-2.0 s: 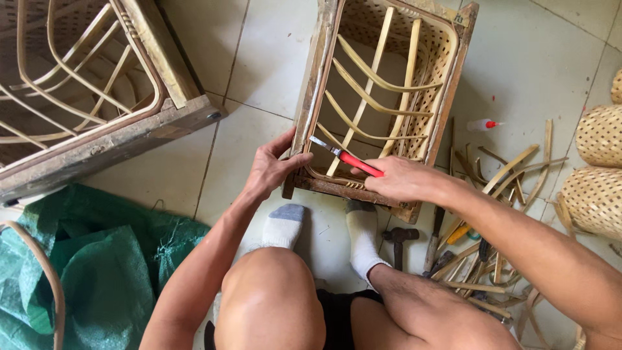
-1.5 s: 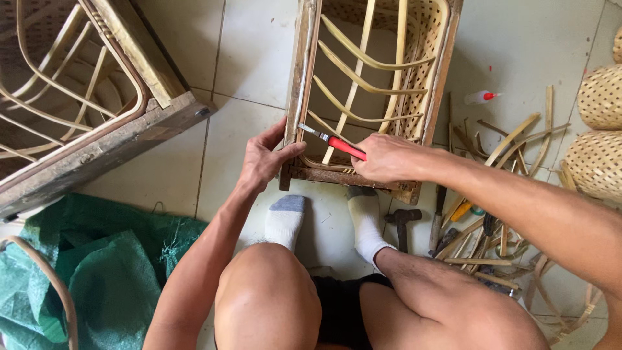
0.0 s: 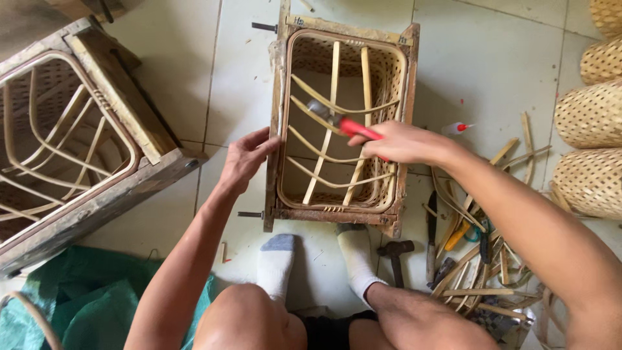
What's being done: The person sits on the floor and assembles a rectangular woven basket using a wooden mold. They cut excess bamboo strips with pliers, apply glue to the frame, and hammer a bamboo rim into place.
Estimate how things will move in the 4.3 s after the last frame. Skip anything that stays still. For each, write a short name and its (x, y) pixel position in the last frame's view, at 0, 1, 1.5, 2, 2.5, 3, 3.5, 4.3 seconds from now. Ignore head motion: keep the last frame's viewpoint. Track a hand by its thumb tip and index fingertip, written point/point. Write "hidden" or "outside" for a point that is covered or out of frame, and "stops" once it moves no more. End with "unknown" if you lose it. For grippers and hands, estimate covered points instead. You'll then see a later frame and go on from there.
wooden mold with woven basket: (342, 124) (347, 131) (345, 129) (336, 126) (343, 117) (338, 109) (343, 120) (351, 119)
red-handled pliers: (348, 125) (333, 65) (343, 70) (369, 54) (324, 40) (345, 70) (434, 130) (424, 176)
left hand: (277, 140)/(275, 127) (301, 56)/(291, 41) (297, 59)/(288, 45) (286, 54)/(279, 43) (272, 87)/(276, 90) (298, 216)/(295, 187) (300, 218)/(300, 184) (286, 221)/(307, 204)
right hand: (368, 153)/(354, 144) (343, 85)/(333, 87) (349, 94)/(353, 103) (362, 78)/(361, 96) (327, 71)/(338, 90) (351, 99)/(355, 107) (428, 149)/(424, 151) (418, 187)/(436, 181)

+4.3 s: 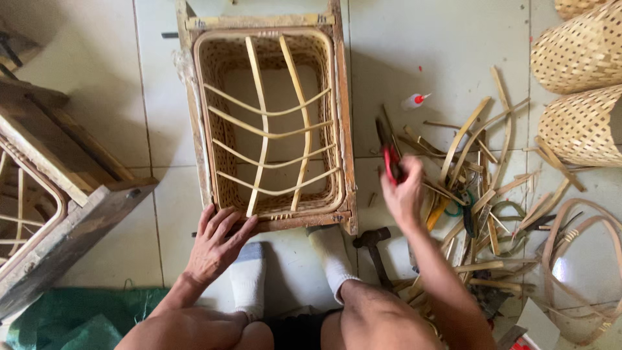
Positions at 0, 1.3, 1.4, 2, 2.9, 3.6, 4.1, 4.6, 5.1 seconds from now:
wooden mold with woven basket: (268, 122) (275, 133) (279, 133) (277, 141) (276, 131) (272, 126) (268, 118) (282, 97) (272, 102)
red-handled pliers: (389, 156) (378, 193) stops
left hand: (244, 236)/(254, 216) (226, 222)/(221, 200) (224, 216)/(221, 199) (249, 246)/(248, 228) (251, 238)/(254, 220) (224, 232)/(242, 209) (230, 239)/(230, 233) (171, 127)/(182, 115) (182, 138)/(176, 117)
right hand: (386, 168)/(405, 158) (377, 244)/(394, 228) (373, 259)/(389, 240) (413, 179)/(415, 175) (417, 151)/(432, 139) (372, 125)/(374, 110) (300, 30)/(311, 16) (379, 63)/(390, 66) (373, 134)/(383, 130)

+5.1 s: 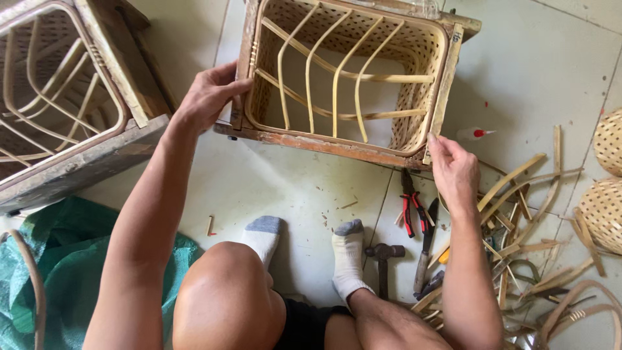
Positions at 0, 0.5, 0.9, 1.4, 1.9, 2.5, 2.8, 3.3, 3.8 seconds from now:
wooden mold with woven basket: (342, 76) (336, 75) (315, 90) (310, 95) (309, 101) (310, 102) (309, 94) (299, 93) (298, 91)
red-handled pliers: (412, 202) (412, 202) (412, 202) (412, 202) (412, 202) (418, 207) (429, 216) (210, 85) (203, 78)
left hand: (248, 82)/(247, 61) (240, 71)/(241, 54) (224, 48)/(221, 12) (203, 29)/(210, 15) (207, 36)/(216, 29) (210, 72)/(213, 63) (208, 76)/(207, 62) stops
right hand: (431, 138)/(439, 138) (419, 155)/(425, 151) (369, 221)/(368, 199) (378, 260)/(396, 243) (391, 256)/(414, 238) (421, 221)/(436, 208) (427, 220)/(425, 217) (246, 115)/(247, 115) (238, 104)/(247, 105)

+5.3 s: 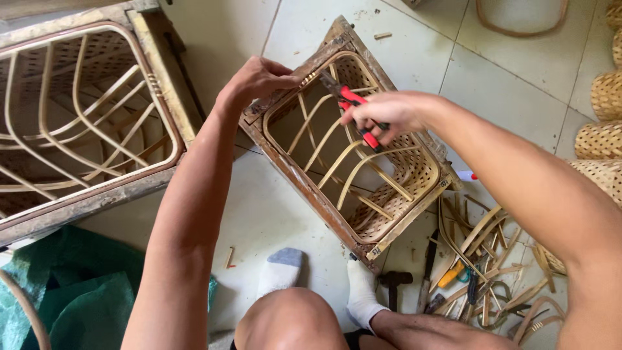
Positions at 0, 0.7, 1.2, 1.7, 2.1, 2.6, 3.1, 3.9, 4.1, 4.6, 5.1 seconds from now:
wooden mold with woven basket: (348, 148) (352, 146) (343, 148) (351, 145) (362, 145) (365, 136) (364, 139) (369, 146) (385, 151) (377, 147) (376, 161)
red-handled pliers: (350, 102) (354, 96) (371, 82) (379, 89) (415, 110) (479, 183) (481, 208) (456, 192) (426, 231) (416, 245) (416, 245)
glue bottle with red cap: (466, 176) (466, 176) (466, 176) (466, 176) (466, 176) (466, 176) (466, 176) (466, 176) (466, 176) (459, 185) (601, 124)
left hand: (296, 81)/(291, 76) (305, 85)/(297, 87) (326, 64)/(320, 59) (293, 81)/(288, 78) (317, 196)/(281, 166) (320, 170)/(278, 126) (292, 157)/(279, 131) (289, 173)/(282, 155) (301, 200)/(280, 170) (321, 241)/(311, 213) (330, 256)/(319, 231)
right hand: (361, 123)/(346, 123) (359, 121)/(350, 125) (372, 98)/(359, 103) (366, 106)/(372, 119) (394, 121)/(386, 125) (446, 192)/(447, 186) (438, 217)/(451, 214) (424, 199)/(445, 183) (401, 237)/(417, 228) (447, 184)/(464, 185) (614, 121)/(602, 106)

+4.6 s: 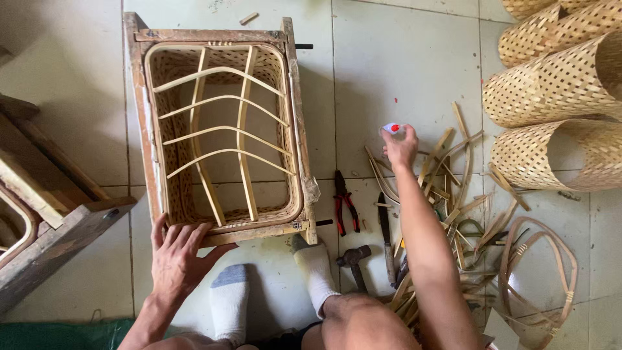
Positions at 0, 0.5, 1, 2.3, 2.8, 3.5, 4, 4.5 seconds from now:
wooden mold with woven basket: (224, 136) (230, 150) (213, 157) (228, 151) (222, 152) (224, 150) (230, 149) (232, 148)
glue bottle with red cap: (392, 129) (409, 17) outside (196, 64) (191, 62) (208, 55) (230, 59) (256, 55)
left hand: (232, 247)/(209, 223) (245, 258)/(224, 238) (233, 256)/(217, 236) (166, 102)/(147, 98) (163, 103)/(147, 97) (164, 102)/(148, 96) (168, 103)/(156, 102) (169, 102)/(153, 96)
right hand: (383, 132)/(402, 126) (422, 8)/outside outside (213, 79)/(207, 55) (212, 78)/(203, 55) (228, 70)/(220, 51) (249, 70)/(242, 52) (273, 67)/(268, 49)

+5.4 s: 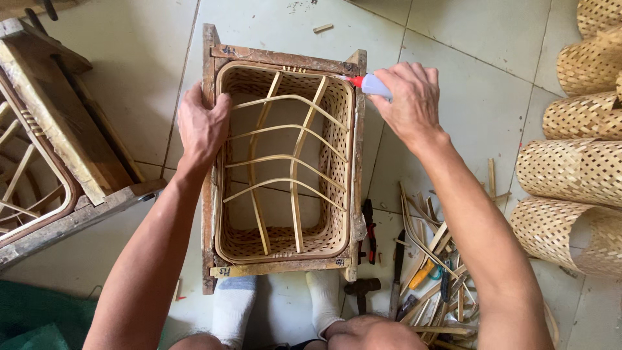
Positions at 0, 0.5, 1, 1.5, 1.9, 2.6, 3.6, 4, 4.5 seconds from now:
glue bottle with red cap: (372, 85) (381, 94) (358, 147) (358, 144) (358, 168) (353, 203) (352, 236) (352, 253) (353, 276)
left hand: (223, 98)/(213, 104) (225, 97)/(214, 99) (218, 95)/(216, 95) (220, 95)/(216, 99) (221, 95)/(213, 106) (218, 94)/(209, 106) (218, 93)/(207, 105) (212, 158)/(205, 137) (214, 251)/(201, 220)
right hand: (371, 95)/(375, 79) (375, 107)/(384, 90) (358, 146)/(358, 156) (359, 140)/(358, 153) (359, 168)/(357, 177) (355, 201)/(354, 210) (353, 237)/(351, 245) (353, 254)/(353, 261) (351, 275)/(352, 284)

